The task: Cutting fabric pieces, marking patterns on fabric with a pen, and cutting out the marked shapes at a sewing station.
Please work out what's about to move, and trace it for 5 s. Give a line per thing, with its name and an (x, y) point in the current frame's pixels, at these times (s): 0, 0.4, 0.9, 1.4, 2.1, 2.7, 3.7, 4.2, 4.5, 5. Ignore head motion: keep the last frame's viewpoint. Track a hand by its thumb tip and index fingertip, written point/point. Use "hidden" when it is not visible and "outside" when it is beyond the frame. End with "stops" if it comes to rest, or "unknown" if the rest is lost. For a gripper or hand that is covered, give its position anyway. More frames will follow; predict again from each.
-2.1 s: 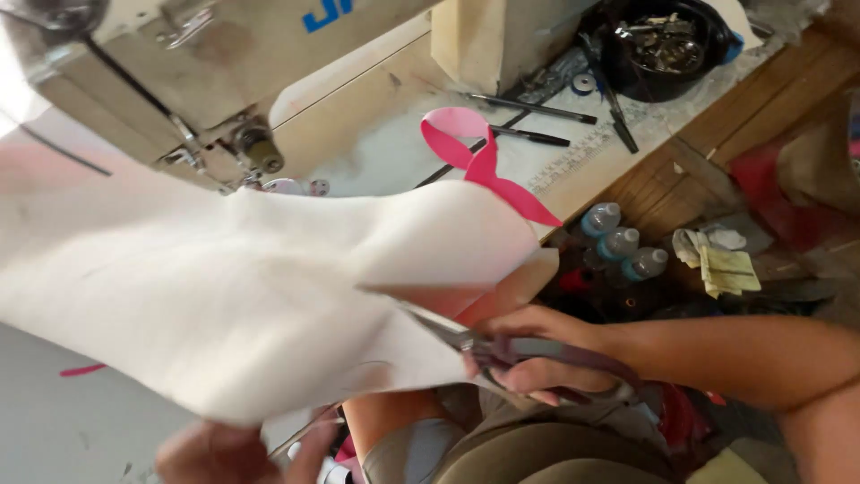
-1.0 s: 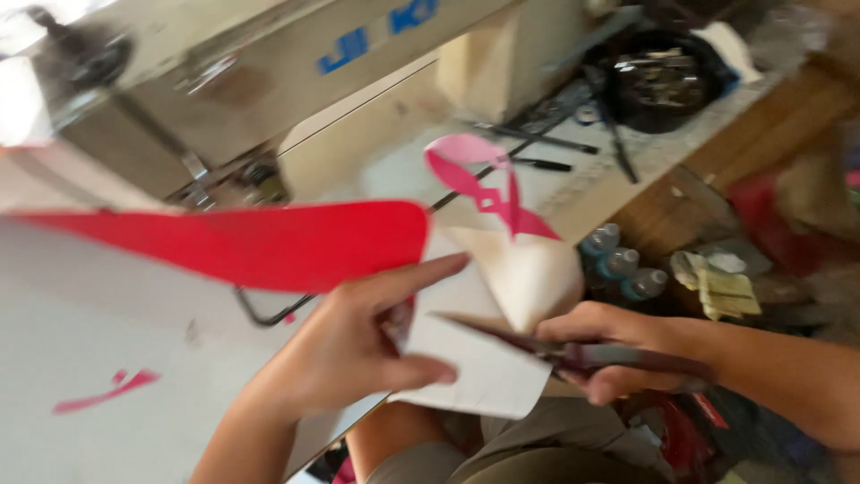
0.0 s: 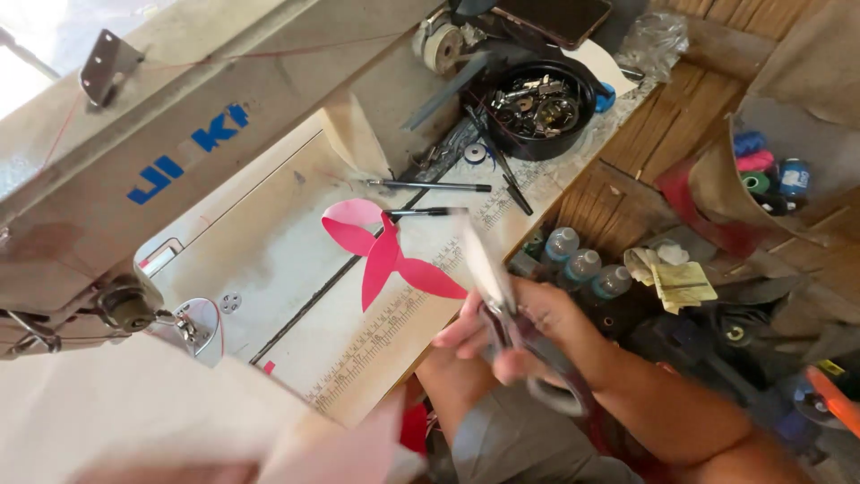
large scissors with dark handles: (508, 320) (716, 212) outside (675, 336) (543, 405) (461, 270) (465, 412) outside outside (400, 482)
large red fabric sheet with white backing: (155, 423) outside stops
pen-marked red and white fabric strip: (414, 428) (599, 235) (778, 151) (702, 395) (330, 292) outside outside outside outside outside
left hand: (342, 400)/(332, 339) (563, 208)/(466, 75) (555, 276)/(659, 322) (677, 420)/(719, 282) (389, 332)/(305, 243) (99, 470)/outside unknown
right hand: (501, 375)/(463, 319) (605, 265)/(648, 211) outside outside (534, 449)/(500, 379) (446, 299)/(454, 255) (463, 462)/(437, 414) outside outside outside

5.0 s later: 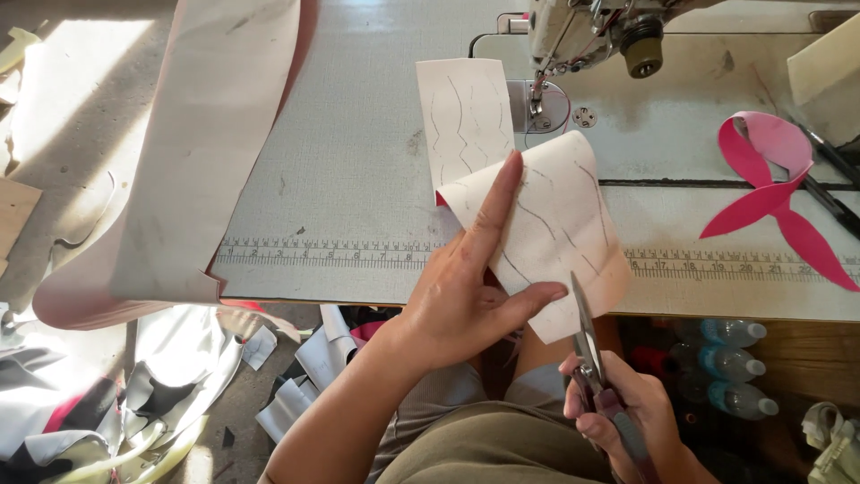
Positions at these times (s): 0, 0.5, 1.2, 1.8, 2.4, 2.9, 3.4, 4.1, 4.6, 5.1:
large scissors with dark handles: (594, 371) (605, 381) (618, 378) (619, 384) (628, 402) (642, 374) (644, 379) (641, 378) (638, 372) (632, 377)
pen-marked red and white fabric strip: (537, 222) (572, 229) (614, 227) (615, 219) (617, 212) (636, 226) (655, 241) (656, 210) (662, 225) (676, 239)
left hand: (558, 294)/(504, 160) (585, 342)/(576, 197) (575, 320)/(597, 205) (569, 294)/(600, 205) (615, 313)/(569, 207) (592, 310)/(620, 199) (600, 327)/(645, 224) (606, 314)/(606, 193) (601, 327)/(625, 204) (609, 317)/(635, 191)
right hand: (577, 417)/(563, 372) (598, 420)/(572, 348) (609, 429)/(583, 361) (606, 443)/(589, 379) (620, 410)/(575, 368) (637, 439)/(604, 346) (645, 447)/(604, 360) (647, 439)/(585, 353) (648, 438)/(593, 368) (634, 447)/(592, 352)

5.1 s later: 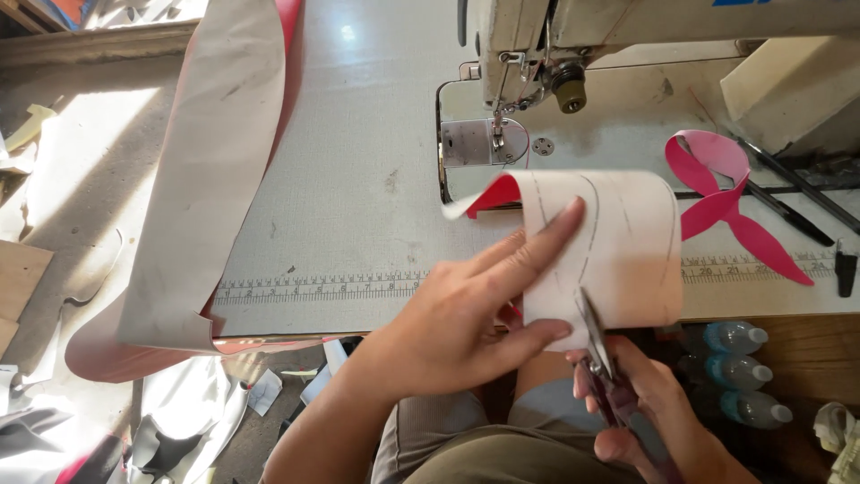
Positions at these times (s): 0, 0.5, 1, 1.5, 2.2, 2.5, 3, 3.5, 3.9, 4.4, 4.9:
large scissors with dark handles: (609, 380) (613, 374) (606, 379) (594, 371) (603, 376) (603, 380) (610, 382) (600, 375) (616, 383) (612, 368) (597, 365)
pen-marked red and white fabric strip: (605, 245) (581, 225) (578, 246) (554, 215) (594, 236) (594, 243) (582, 227) (579, 226) (580, 226) (593, 238) (575, 252)
left hand: (561, 319)/(563, 206) (554, 297)/(550, 200) (563, 333)/(566, 218) (556, 309)/(525, 179) (579, 339)/(570, 208) (565, 349)/(578, 219) (562, 308)/(570, 216) (551, 317)/(570, 241) (593, 314)/(561, 250) (559, 311)/(575, 237) (547, 293)/(553, 224)
right hand: (612, 447)/(573, 362) (609, 438)/(579, 372) (599, 427)/(569, 379) (591, 425)/(565, 366) (603, 433)/(563, 351) (595, 441)/(572, 375) (604, 443)/(579, 373) (601, 444)/(568, 375) (615, 421)/(569, 367) (625, 441)/(572, 343) (605, 436)/(570, 342)

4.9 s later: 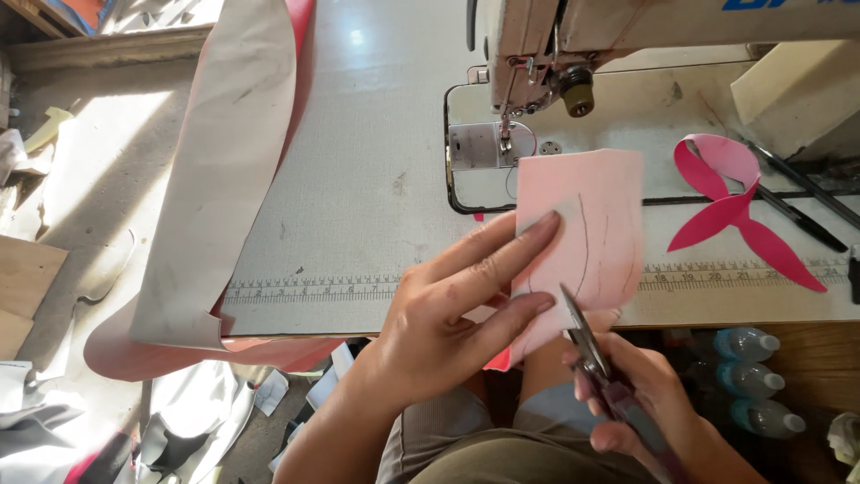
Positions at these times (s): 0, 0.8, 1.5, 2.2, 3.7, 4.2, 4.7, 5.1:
large scissors with dark handles: (597, 368) (541, 215) (520, 171) (583, 275) (489, 371) (499, 358) (511, 352) (511, 353)
pen-marked red and white fabric strip: (571, 255) (488, 176) (442, 207) (405, 269) (357, 235) (388, 248) (399, 247) (404, 236)
left hand: (544, 296)/(549, 227) (479, 154)/(450, 70) (445, 204)/(402, 103) (430, 267)/(375, 215) (385, 263)/(337, 224) (417, 288)/(368, 253) (432, 295)/(391, 253) (438, 302)/(368, 224)
right hand: (603, 439)/(570, 345) (518, 235)/(516, 218) (489, 198)/(507, 179) (543, 300)/(559, 252) (480, 416)/(466, 374) (480, 404)/(469, 350) (493, 399)/(487, 352) (497, 408)/(484, 343)

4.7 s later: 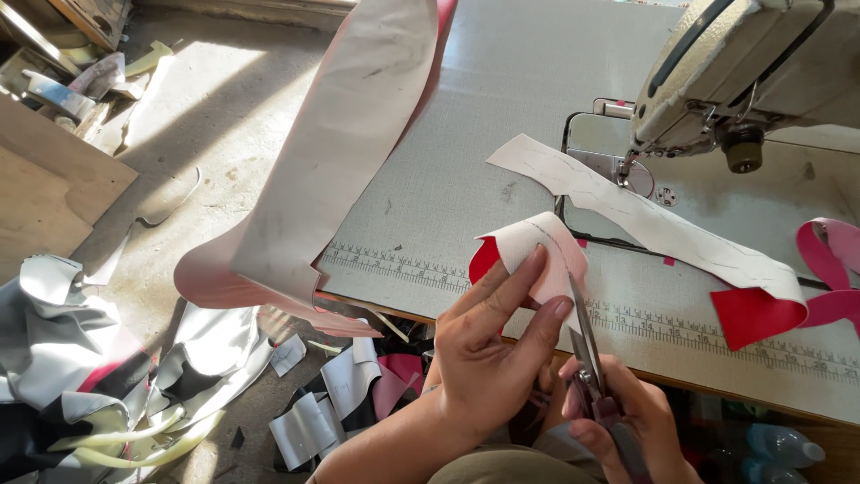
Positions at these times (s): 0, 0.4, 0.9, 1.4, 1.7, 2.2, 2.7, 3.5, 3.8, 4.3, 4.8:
large scissors with dark handles: (595, 382) (601, 383) (611, 381) (626, 393) (622, 379) (633, 394) (642, 401) (635, 381) (627, 389) stops
pen-marked red and white fabric strip: (540, 251) (556, 243) (598, 249) (602, 260) (621, 279) (593, 283) (607, 284) (628, 265) (607, 250) (627, 259) (611, 251)
left hand: (560, 306)/(534, 256) (567, 315)/(528, 223) (581, 344)/(590, 245) (583, 299)/(590, 255) (614, 323)/(600, 267) (590, 316)/(599, 254) (589, 320)/(613, 268) (602, 355)/(623, 262) (594, 306)/(601, 221) (599, 347)/(623, 243) (605, 302)/(579, 217)
right hand: (572, 423)/(564, 376) (584, 433)/(565, 366) (597, 425)/(586, 380) (602, 434)/(591, 390) (617, 421)/(588, 363) (628, 459)/(595, 374) (617, 455)/(605, 390) (634, 438)/(595, 373) (616, 439)/(596, 380) stops

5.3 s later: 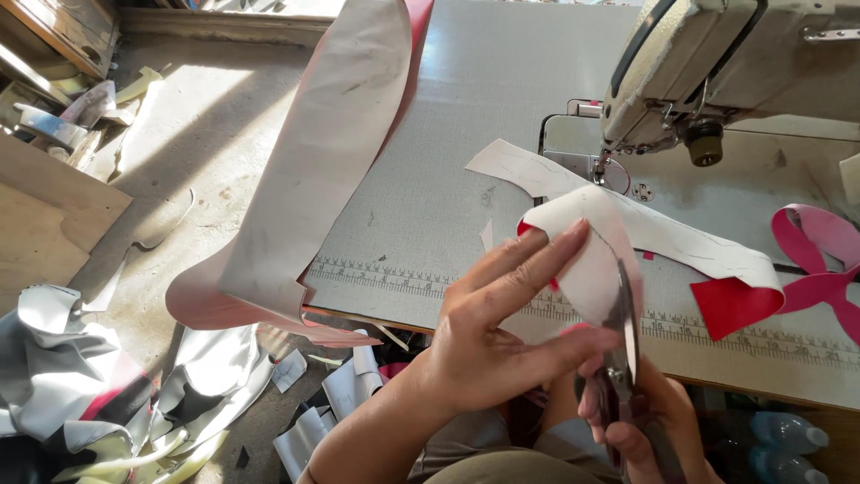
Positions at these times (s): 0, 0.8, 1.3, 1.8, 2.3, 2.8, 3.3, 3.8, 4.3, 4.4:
large scissors with dark handles: (621, 374) (624, 380) (629, 380) (636, 381) (633, 384) (647, 386) (646, 393) (634, 396) (623, 386) (629, 386)
pen-marked red and white fabric strip: (591, 249) (607, 250) (620, 249) (614, 255) (608, 267) (601, 266) (608, 266) (629, 282) (608, 278) (615, 279)
left hand: (603, 327)/(569, 223) (587, 338)/(591, 231) (588, 345)/(603, 243) (603, 307)/(586, 259) (604, 305)/(573, 258) (579, 319)/(579, 263) (585, 325)/(588, 284) (604, 335)/(599, 287) (588, 337)/(580, 277) (592, 338)/(588, 277)
right hand: (614, 425)/(585, 372) (623, 443)/(589, 359) (616, 437)/(596, 369) (636, 447)/(597, 370) (624, 441)/(580, 369) (640, 461)/(612, 368) (639, 471)/(617, 387) (641, 473)/(630, 365) (620, 449)/(589, 404) (621, 446)/(598, 396)

